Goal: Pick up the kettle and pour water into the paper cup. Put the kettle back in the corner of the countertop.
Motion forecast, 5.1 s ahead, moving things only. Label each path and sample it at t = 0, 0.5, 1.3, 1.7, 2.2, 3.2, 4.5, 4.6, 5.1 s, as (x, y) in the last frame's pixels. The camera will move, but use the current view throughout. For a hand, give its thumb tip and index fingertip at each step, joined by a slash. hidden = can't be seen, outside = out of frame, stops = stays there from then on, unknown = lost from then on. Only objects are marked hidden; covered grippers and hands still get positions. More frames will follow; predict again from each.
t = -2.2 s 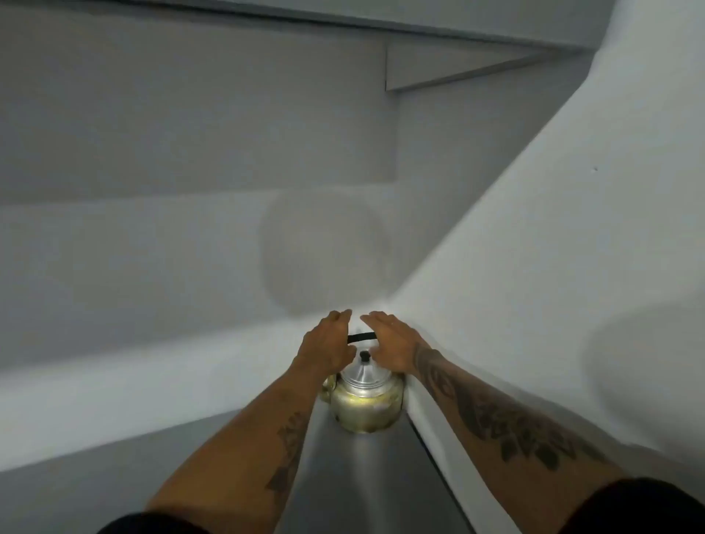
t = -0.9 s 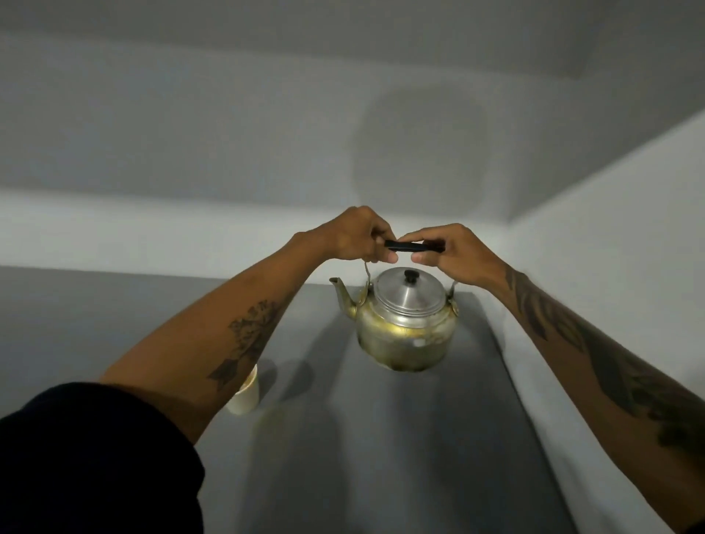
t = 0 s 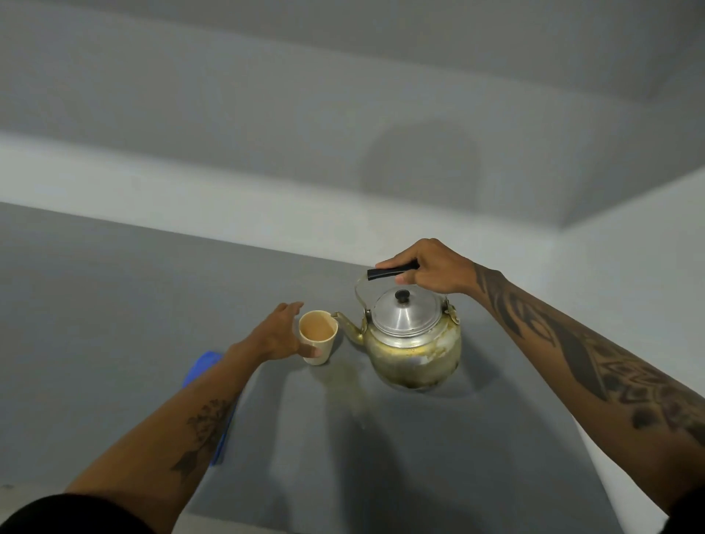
metal kettle with black handle: (412, 344) (417, 348) (420, 344) (422, 340) (426, 340) (429, 339) (427, 342) (430, 341) (479, 326)
left hand: (321, 356)/(301, 304) (327, 348)/(316, 316) (326, 351)/(316, 316) (324, 349)/(317, 315) (324, 349)/(317, 317) (324, 351)/(317, 318) (374, 299)/(365, 260) (406, 287)/(400, 257) (485, 267)/(482, 264)
right hand: (399, 279)/(379, 265) (391, 281)/(372, 272) (385, 276)/(365, 271) (386, 274)/(365, 269) (386, 272)/(365, 267) (386, 269)/(366, 266) (436, 284)/(434, 280) (440, 282)/(438, 278) (501, 268)/(501, 266)

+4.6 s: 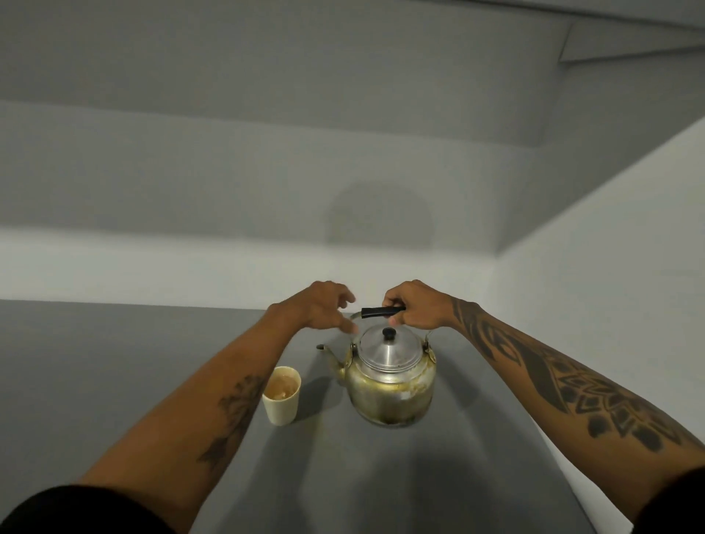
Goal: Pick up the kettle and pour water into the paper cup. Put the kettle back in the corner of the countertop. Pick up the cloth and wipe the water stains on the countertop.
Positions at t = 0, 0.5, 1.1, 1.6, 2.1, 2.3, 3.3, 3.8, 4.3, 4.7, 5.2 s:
metal kettle with black handle: (390, 381) (434, 359) (461, 329) (464, 323) (467, 322) (460, 322) stops
folded blue cloth: hidden hidden hidden hidden hidden hidden (167, 497) (152, 502) (297, 457) (398, 462) (393, 477)
left hand: (359, 331)/(352, 302) (430, 301)/(428, 298) (464, 284)/(463, 281) (467, 281)/(465, 278) (467, 285)/(461, 270) (459, 288)/(451, 261) (177, 492)/(136, 473) (169, 514)/(123, 476) (298, 508)/(298, 474) (410, 518)/(396, 500) (311, 483)/(310, 475)
right hand: (391, 321)/(388, 317) (445, 300)/(445, 298) (476, 284)/(474, 285) (483, 282)/(477, 282) (483, 282)/(476, 271) (480, 284)/(473, 262) (176, 433)/(176, 420) (165, 463)/(173, 446) (317, 426)/(320, 410) (403, 423)/(403, 408) (383, 459)/(396, 439)

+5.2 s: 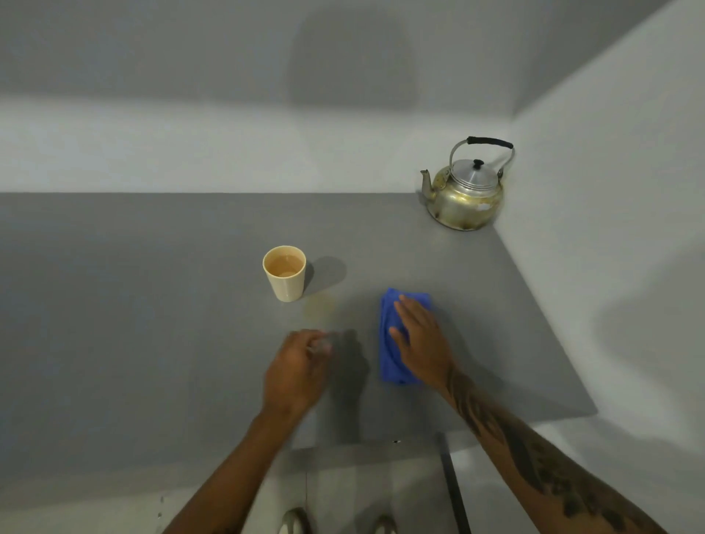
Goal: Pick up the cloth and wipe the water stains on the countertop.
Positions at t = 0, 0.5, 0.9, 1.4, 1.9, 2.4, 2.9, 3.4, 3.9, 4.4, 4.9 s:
folded blue cloth: (401, 337) (363, 313) (341, 337) (295, 352) (310, 347) (289, 358) (333, 357) (340, 357) (365, 307) (371, 308) (372, 307)
left hand: (327, 346)/(324, 341) (222, 344)/(219, 328) (222, 346)/(219, 329) (220, 343)/(214, 324) (220, 344)/(210, 323) (220, 344)/(209, 325) (222, 344)/(211, 324) (221, 344)/(211, 323) (225, 341)/(216, 325) (369, 329)/(358, 313) (372, 328)/(345, 306)
right hand: (392, 324)/(401, 308) (344, 319)/(361, 298) (330, 348)/(342, 317) (280, 368)/(286, 326) (291, 353)/(309, 323) (273, 366)/(284, 327) (319, 369)/(322, 330) (326, 369)/(327, 330) (343, 307)/(352, 280) (360, 277)/(359, 263) (364, 281)/(363, 271)

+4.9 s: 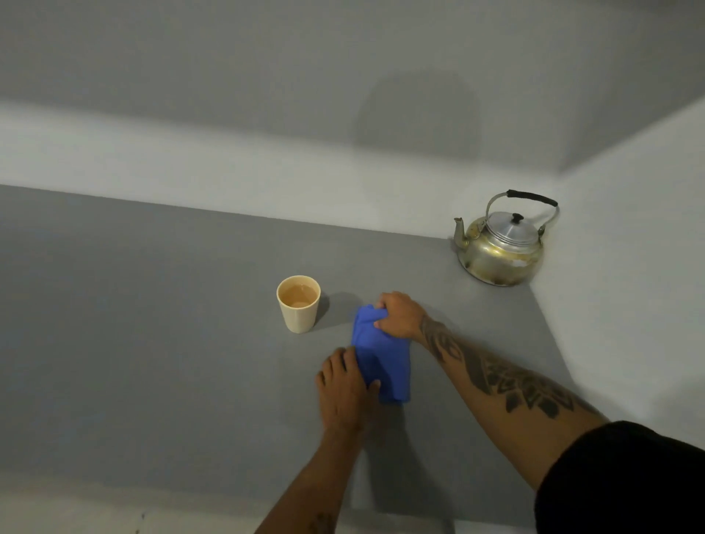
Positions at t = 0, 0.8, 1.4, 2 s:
folded blue cloth: (382, 353) (297, 328) (168, 360) (166, 372)
left hand: (378, 378)/(354, 348) (291, 383)/(276, 376) (155, 407)/(137, 389) (150, 407)/(123, 390)
right hand: (379, 324)/(379, 313) (292, 291)/(288, 269) (176, 318)/(167, 300) (174, 313)/(168, 308)

